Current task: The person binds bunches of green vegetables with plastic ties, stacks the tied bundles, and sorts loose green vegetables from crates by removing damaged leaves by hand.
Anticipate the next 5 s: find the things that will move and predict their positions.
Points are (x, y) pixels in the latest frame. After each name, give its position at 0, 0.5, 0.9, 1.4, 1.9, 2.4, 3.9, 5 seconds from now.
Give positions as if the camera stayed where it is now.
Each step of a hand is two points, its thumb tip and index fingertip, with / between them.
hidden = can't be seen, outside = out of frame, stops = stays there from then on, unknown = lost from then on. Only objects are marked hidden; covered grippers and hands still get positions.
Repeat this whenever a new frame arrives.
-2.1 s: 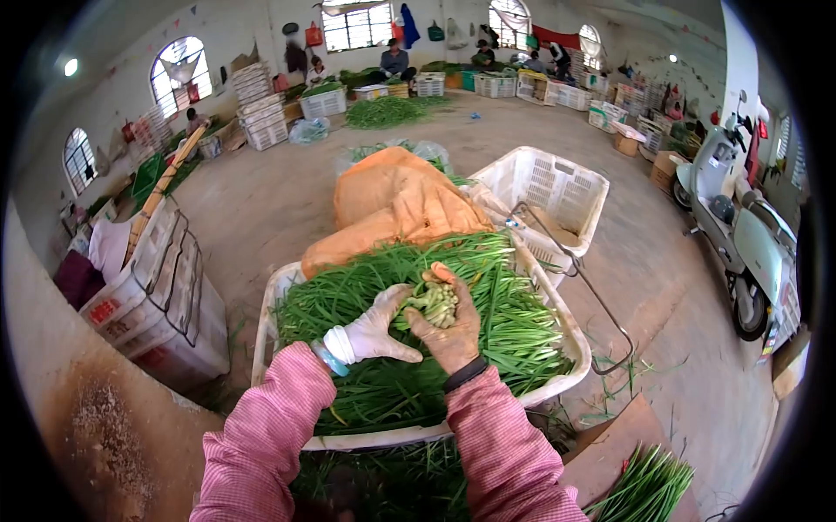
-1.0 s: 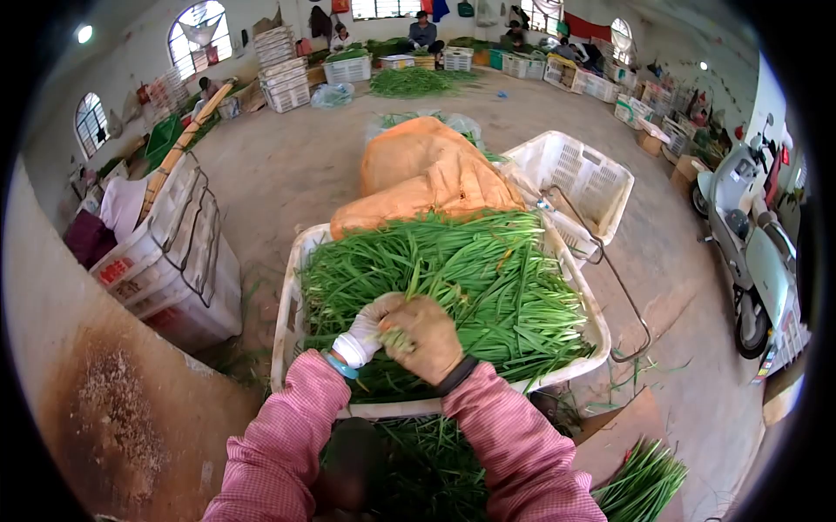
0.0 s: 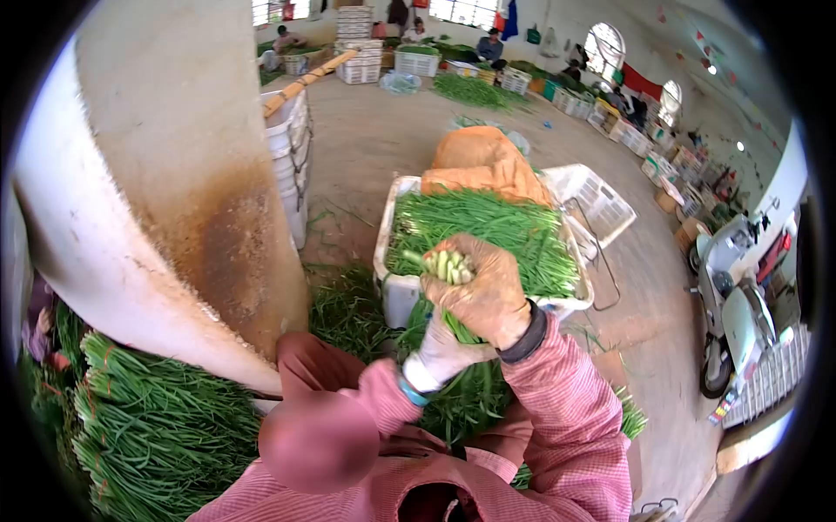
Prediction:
bunch of green garlic chives: (455, 307) (352, 304) (452, 347) (400, 359) (372, 397) (375, 394) (360, 406) (332, 420)
left hand: (495, 348)/(466, 273) (324, 271)/(345, 254) (449, 392)/(451, 374) (349, 424)/(377, 410) (331, 473)/(353, 454) (326, 477)/(347, 461) (315, 483)/(330, 464) (256, 443)/(279, 412)
right hand: (429, 277)/(439, 259) (360, 329)/(375, 250) (460, 325)/(467, 324) (489, 313)/(473, 315) (479, 361)/(470, 370) (467, 371)/(462, 373) (467, 373)/(460, 377) (432, 353)/(424, 356)

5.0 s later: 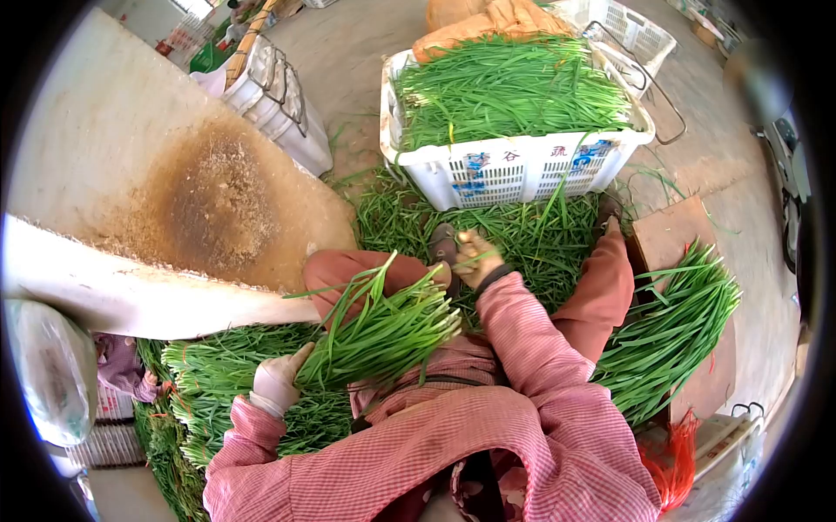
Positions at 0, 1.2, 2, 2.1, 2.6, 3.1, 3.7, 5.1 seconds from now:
bunch of green garlic chives: (372, 337) (376, 344) (378, 347) (379, 347) (374, 345) (373, 349) (363, 327) (345, 334)
left hand: (300, 382)/(311, 344) (289, 375)/(306, 345) (292, 369)/(308, 343) (291, 369)/(306, 342) (294, 365)/(307, 340) (294, 370)/(308, 337) (335, 400)/(333, 370) (347, 424)/(348, 403)
right hand: (469, 229)/(460, 235) (496, 256)/(495, 250) (468, 282)/(466, 252) (425, 279)/(410, 270) (673, 176)/(661, 172) (410, 308)/(398, 290) (537, 230)/(547, 205) (496, 212)/(493, 207)

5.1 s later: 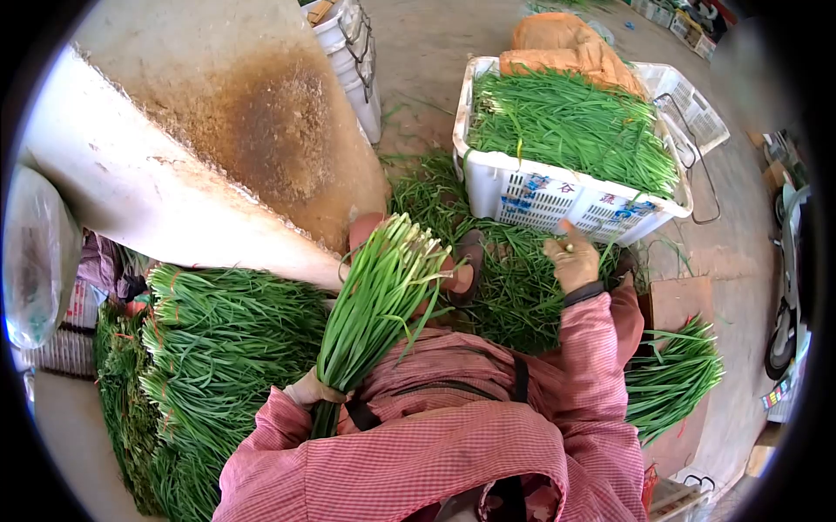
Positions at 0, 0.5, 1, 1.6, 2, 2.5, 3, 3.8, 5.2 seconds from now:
bunch of green garlic chives: (372, 307) (376, 305) (377, 300) (386, 306) (403, 307) (408, 310) (403, 314) (431, 216) (499, 303)
left hand: (348, 400)/(354, 379) (354, 400)/(358, 377) (354, 407)/(363, 383) (367, 398)/(370, 374) (370, 392)/(372, 370) (378, 383)/(379, 365) (355, 402)/(366, 372) (374, 339)/(380, 327) (413, 368)/(434, 319)
right hand: (557, 234)/(552, 229) (440, 266)/(441, 266) (415, 389)/(417, 388) (425, 273)/(430, 270) (465, 283)/(467, 284) (518, 254)/(520, 250) (466, 277)/(461, 286) (515, 249)/(509, 254) (568, 251)/(543, 232)

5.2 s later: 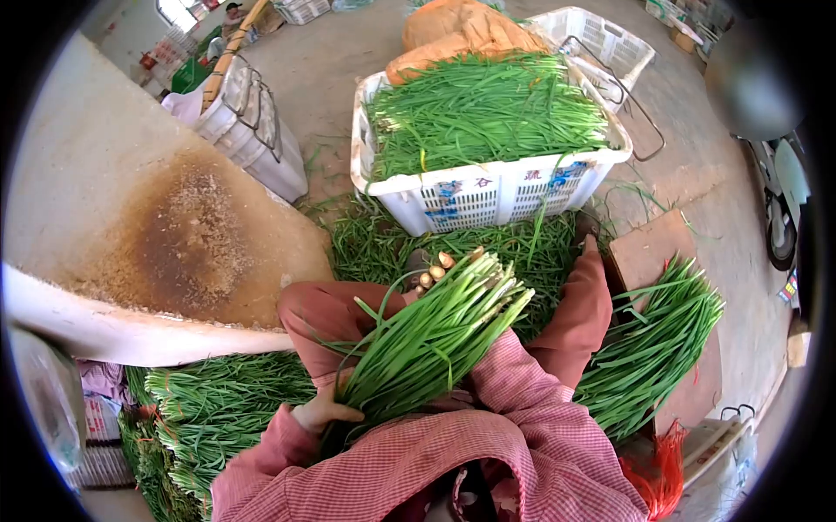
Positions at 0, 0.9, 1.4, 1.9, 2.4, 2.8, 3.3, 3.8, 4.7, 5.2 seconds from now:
bunch of green garlic chives: (421, 339) (428, 332) (420, 334) (370, 331) (335, 320) (327, 314) (387, 318) (398, 328) (403, 324) (411, 326)
left hand: (360, 419)/(370, 367) (401, 385)/(417, 357) (387, 381)/(411, 354) (358, 373)/(390, 350) (329, 342)/(358, 316) (313, 330)/(339, 301) (371, 370)/(388, 338) (367, 387)/(410, 350) (392, 392)/(409, 346) (403, 393)/(409, 354)
right hand: (483, 259)/(442, 255) (485, 258)/(483, 248) (509, 260)/(520, 235) (505, 294)/(506, 272) (404, 373)/(388, 360) (540, 261)/(529, 253) (413, 306)/(433, 253) (422, 306)/(408, 275) (581, 228)/(595, 191) (491, 247)/(488, 261)

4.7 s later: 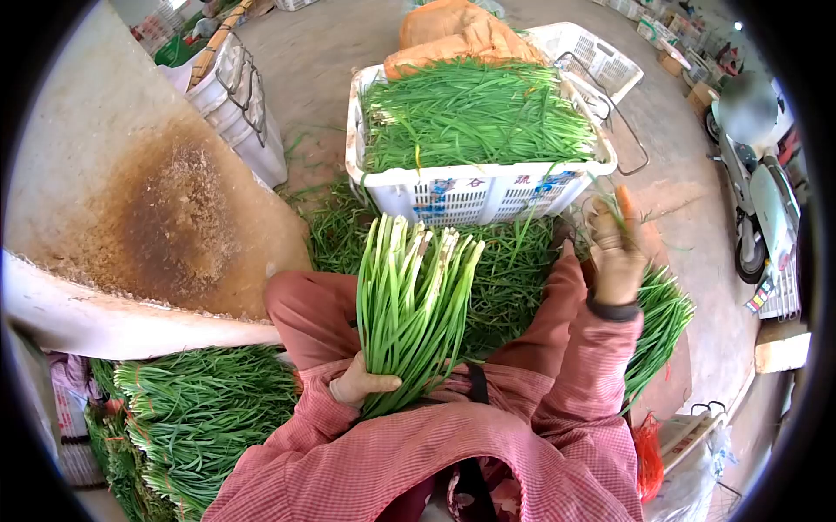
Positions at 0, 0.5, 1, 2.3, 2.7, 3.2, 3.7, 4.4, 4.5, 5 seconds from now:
bunch of green garlic chives: (410, 316) (418, 318) (422, 319) (427, 323) (440, 320) (442, 316) (445, 305) (429, 327) (428, 328) (410, 307)
left hand: (402, 384)/(415, 338) (412, 385)/(415, 346) (407, 386)/(421, 341) (410, 391)/(432, 346) (413, 395)/(430, 344) (428, 390)/(439, 349) (436, 373)/(463, 329) (413, 378)/(461, 325) (413, 377)/(461, 325) (382, 365)/(429, 319)
right hand: (593, 231)/(604, 201) (510, 243)/(504, 256) (541, 214)/(538, 212) (565, 212)/(579, 189) (496, 329)/(473, 251) (460, 296)/(440, 249) (475, 286)/(439, 240) (721, 185)/(712, 174) (697, 195)/(690, 184) (503, 199)/(493, 207)

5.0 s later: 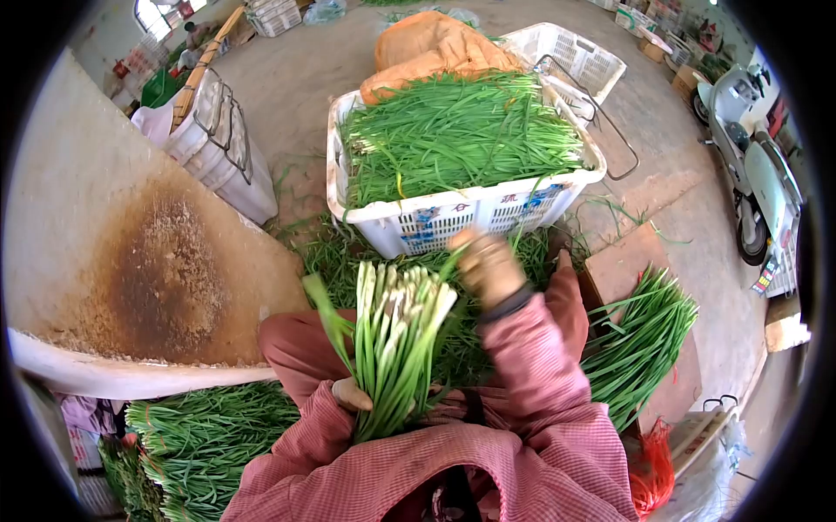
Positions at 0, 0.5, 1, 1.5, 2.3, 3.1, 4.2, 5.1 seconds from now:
bunch of green garlic chives: (395, 350) (391, 351) (400, 356) (404, 363) (394, 368) (395, 364) (404, 348) (391, 349)
left hand: (370, 409)/(416, 359) (390, 399)/(415, 376) (403, 408)/(424, 381) (384, 367)/(370, 314) (363, 329)/(381, 288) (377, 307)/(445, 327) (391, 333)/(447, 315) (393, 337)/(425, 308)
right hand: (480, 234)/(470, 244) (498, 320)/(501, 263) (463, 287)/(432, 272) (417, 330)/(409, 297) (416, 317)/(406, 292) (401, 323)/(394, 311) (502, 209)/(508, 166) (446, 328)/(447, 314)

